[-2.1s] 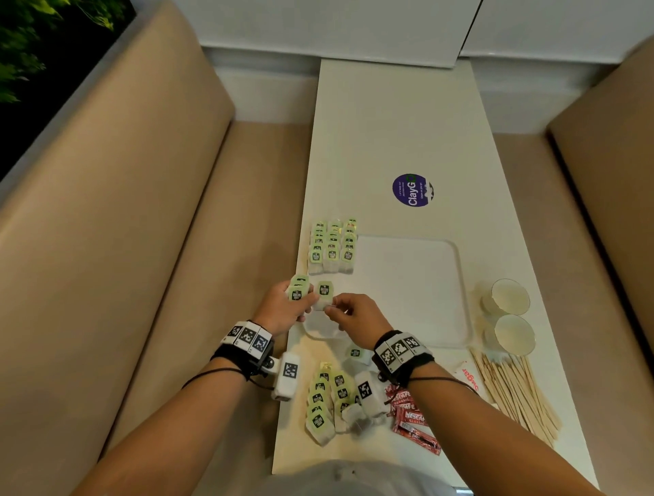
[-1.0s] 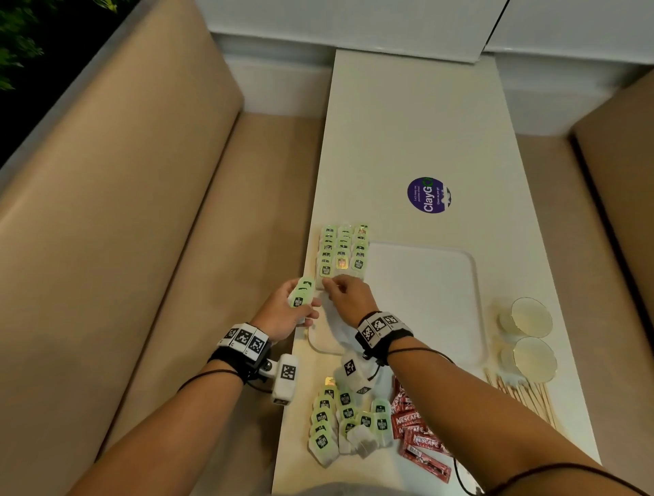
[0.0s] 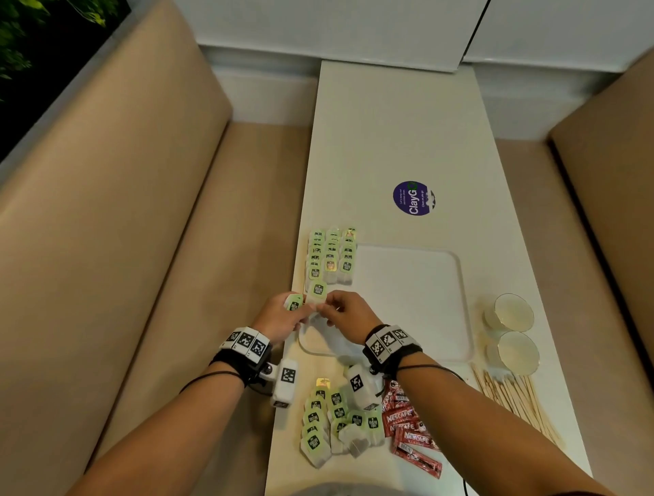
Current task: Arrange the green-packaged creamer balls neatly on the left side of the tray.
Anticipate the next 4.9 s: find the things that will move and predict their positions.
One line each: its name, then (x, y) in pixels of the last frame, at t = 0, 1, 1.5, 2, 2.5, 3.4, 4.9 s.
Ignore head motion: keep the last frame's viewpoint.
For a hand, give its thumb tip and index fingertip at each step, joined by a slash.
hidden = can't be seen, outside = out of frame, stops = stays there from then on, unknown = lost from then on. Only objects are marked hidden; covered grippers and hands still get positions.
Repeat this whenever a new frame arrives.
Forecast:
green-lidded creamer cup: (318, 291) (331, 272) (332, 273) (332, 273) (332, 273) (332, 273) hidden
green-lidded creamer cup: (294, 304) (295, 305) (304, 299) (323, 312) (339, 293) (348, 273) (348, 273)
green-lidded creamer cup: hidden hidden hidden (300, 308) (307, 304) (310, 310) (315, 283)
left hand: (313, 304)/(312, 303) (310, 306)/(307, 303) (320, 302)/(320, 293) (319, 315)/(317, 313) (319, 311)/(321, 302) (319, 321)/(326, 289) (283, 314)/(296, 308)
right hand: (318, 304)/(324, 313) (337, 281)/(341, 289) (318, 316)/(328, 309) (333, 312)/(329, 315) (342, 299)/(344, 313) (332, 288)/(338, 308) (320, 295)/(323, 306)

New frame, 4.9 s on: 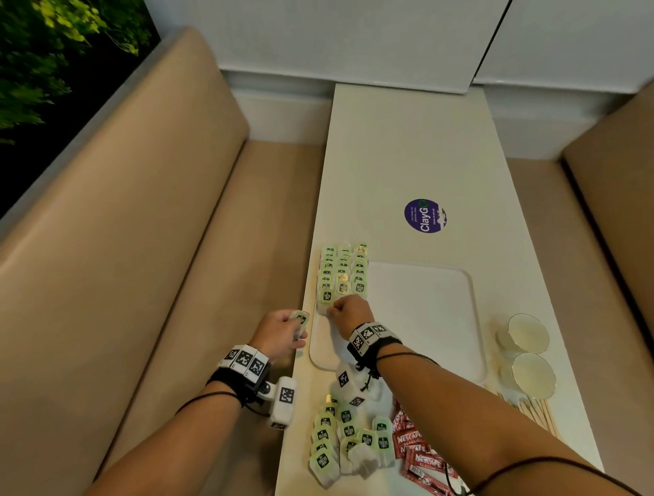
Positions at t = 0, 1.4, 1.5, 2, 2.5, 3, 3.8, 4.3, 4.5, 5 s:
green-lidded creamer cup: (300, 321) (341, 304) (343, 302) (342, 295) stops
green-lidded creamer cup: (361, 387) (361, 387) (361, 387) (361, 387) (361, 387) (361, 387) (360, 389) (341, 417) (341, 414) (360, 397)
left hand: (295, 328)/(308, 322) (320, 325)/(318, 319) (317, 322)/(313, 317) (316, 307)/(309, 315) (322, 357)/(321, 352) (330, 412)/(328, 391) (329, 435)/(328, 405) (326, 426)/(308, 431) (332, 425)/(314, 425) (332, 398)/(322, 402)
right hand: (331, 310)/(334, 322) (341, 313)/(348, 327) (344, 313)/(351, 325) (343, 305)/(347, 318) (371, 362)/(371, 367) (374, 395)/(379, 397) (372, 407)/(383, 408) (351, 440)/(350, 407) (352, 426)/(354, 424) (371, 412)/(375, 412)

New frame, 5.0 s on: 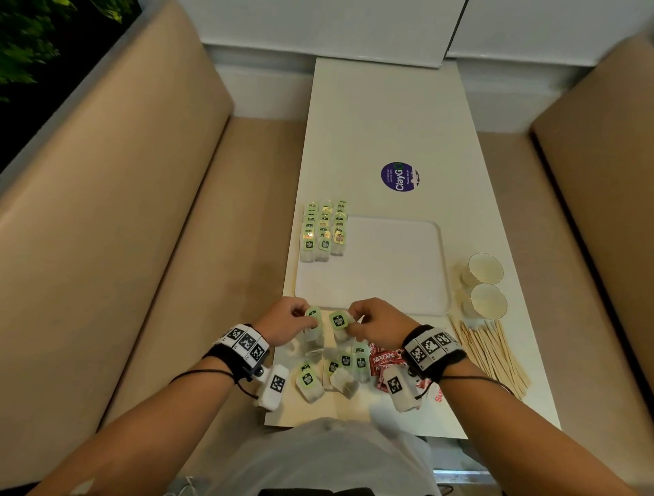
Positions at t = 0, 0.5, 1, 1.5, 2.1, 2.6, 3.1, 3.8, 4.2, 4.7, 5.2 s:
green-lidded creamer cup: (339, 322) (324, 299) (323, 298) (334, 283) (345, 261) (338, 251) (337, 242) stops
green-lidded creamer cup: hidden hidden hidden (317, 285) (311, 271) (307, 263) (310, 265) (308, 271) (313, 254) (307, 251) (306, 249)
left hand: (314, 323)/(306, 326) (322, 277)/(344, 307) (337, 314)/(335, 305) (333, 290)/(330, 288) (323, 278)/(321, 273) (319, 269)/(315, 267) (312, 278)/(315, 263) (311, 280)/(310, 273) (293, 279)/(296, 275) (290, 277)/(296, 274) (296, 266)/(299, 268)
right hand: (347, 327)/(351, 328) (331, 303)/(333, 308) (330, 298)/(329, 296) (338, 284)/(340, 291) (348, 270)/(349, 281) (343, 264)/(343, 273) (339, 252)/(345, 262) (310, 280)/(312, 285) (316, 267)/(323, 277) (313, 262)/(320, 269) (306, 267)/(307, 284)

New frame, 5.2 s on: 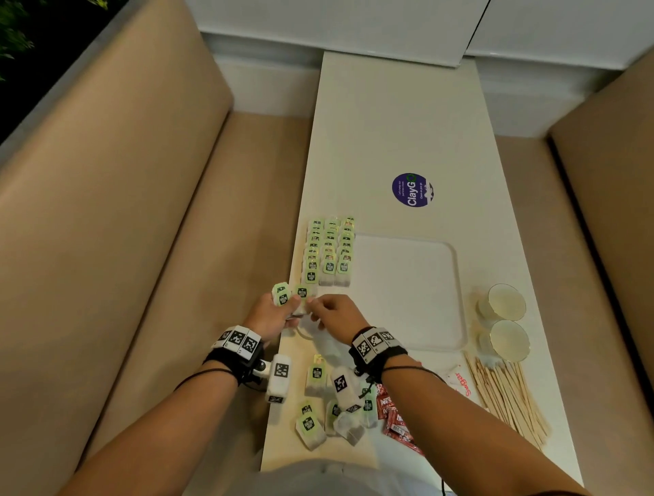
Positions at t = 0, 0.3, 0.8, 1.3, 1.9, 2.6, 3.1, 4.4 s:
green-lidded creamer cup: (302, 294) (312, 285) (325, 277) stops
green-lidded creamer cup: (282, 297) (285, 295) (293, 299) (301, 294) (336, 284) (343, 280) stops
green-lidded creamer cup: hidden hidden hidden (287, 294) (299, 296) (307, 302) (310, 302) (309, 291)
left hand: (298, 295)/(301, 298) (301, 295)/(303, 293) (297, 301)/(305, 299) (305, 294)/(305, 293) (302, 300)/(308, 299) (304, 311)/(304, 305) (307, 311)/(306, 304) (307, 362)/(304, 352)
right hand: (310, 298)/(310, 317) (317, 298)/(322, 313) (331, 292)/(335, 308) (310, 299)/(312, 312) (341, 292)/(344, 305) (344, 288)/(352, 292) (313, 315)/(316, 324) (339, 316)/(342, 327)

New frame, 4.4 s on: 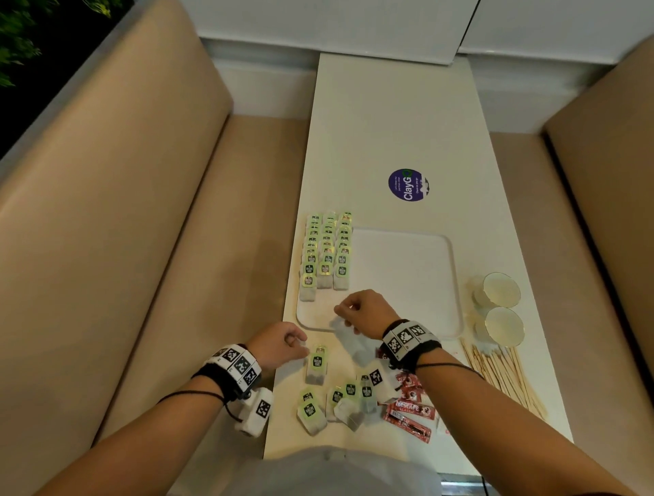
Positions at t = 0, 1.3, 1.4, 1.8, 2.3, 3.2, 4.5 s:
green-lidded creamer cup: (366, 392) (371, 388) (373, 385) (356, 366) (344, 344) (334, 313) (325, 283)
green-lidded creamer cup: (317, 363) (324, 358) (327, 354) (334, 342) (326, 330) (314, 311) (301, 304)
left hand: (308, 351)/(305, 342) (324, 358)/(320, 359) (326, 352)/(323, 354) (336, 337)/(341, 339) (345, 325)/(359, 337) (327, 313)/(328, 306) (304, 311)/(311, 301)
right hand: (337, 306)/(341, 317) (370, 383)/(361, 368) (371, 378)/(362, 365) (357, 357)/(350, 348) (346, 323)/(342, 320) (334, 327)/(341, 338) (326, 294)/(334, 304)

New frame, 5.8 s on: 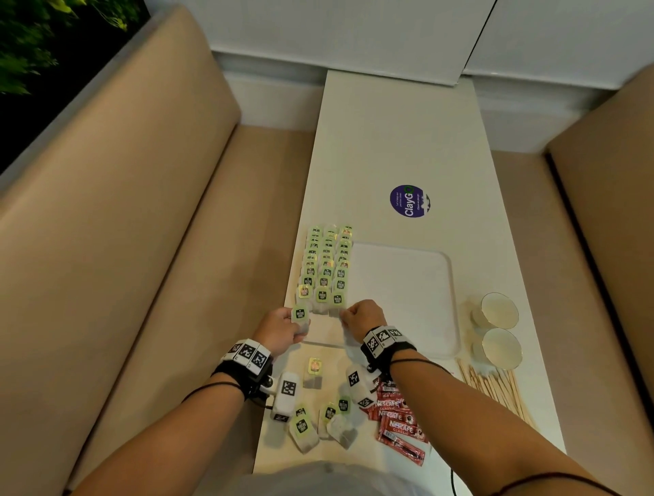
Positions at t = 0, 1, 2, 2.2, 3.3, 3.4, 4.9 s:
green-lidded creamer cup: (314, 368) (314, 368) (314, 368) (314, 368) (315, 365) (313, 355) (298, 334)
green-lidded creamer cup: (343, 406) (343, 406) (343, 406) (343, 406) (335, 388) (332, 380) (323, 349)
left hand: (306, 329)/(305, 320) (294, 322)/(292, 312) (306, 380)/(308, 362) (312, 378)/(314, 351) (319, 374)/(322, 384) (320, 365)/(318, 375) (311, 337)/(315, 344)
right hand: (342, 314)/(347, 329) (309, 321)/(315, 336) (321, 364)/(324, 358) (328, 400)/(335, 384) (339, 387)/(338, 382) (338, 378)/(337, 374) (322, 355)/(330, 360)

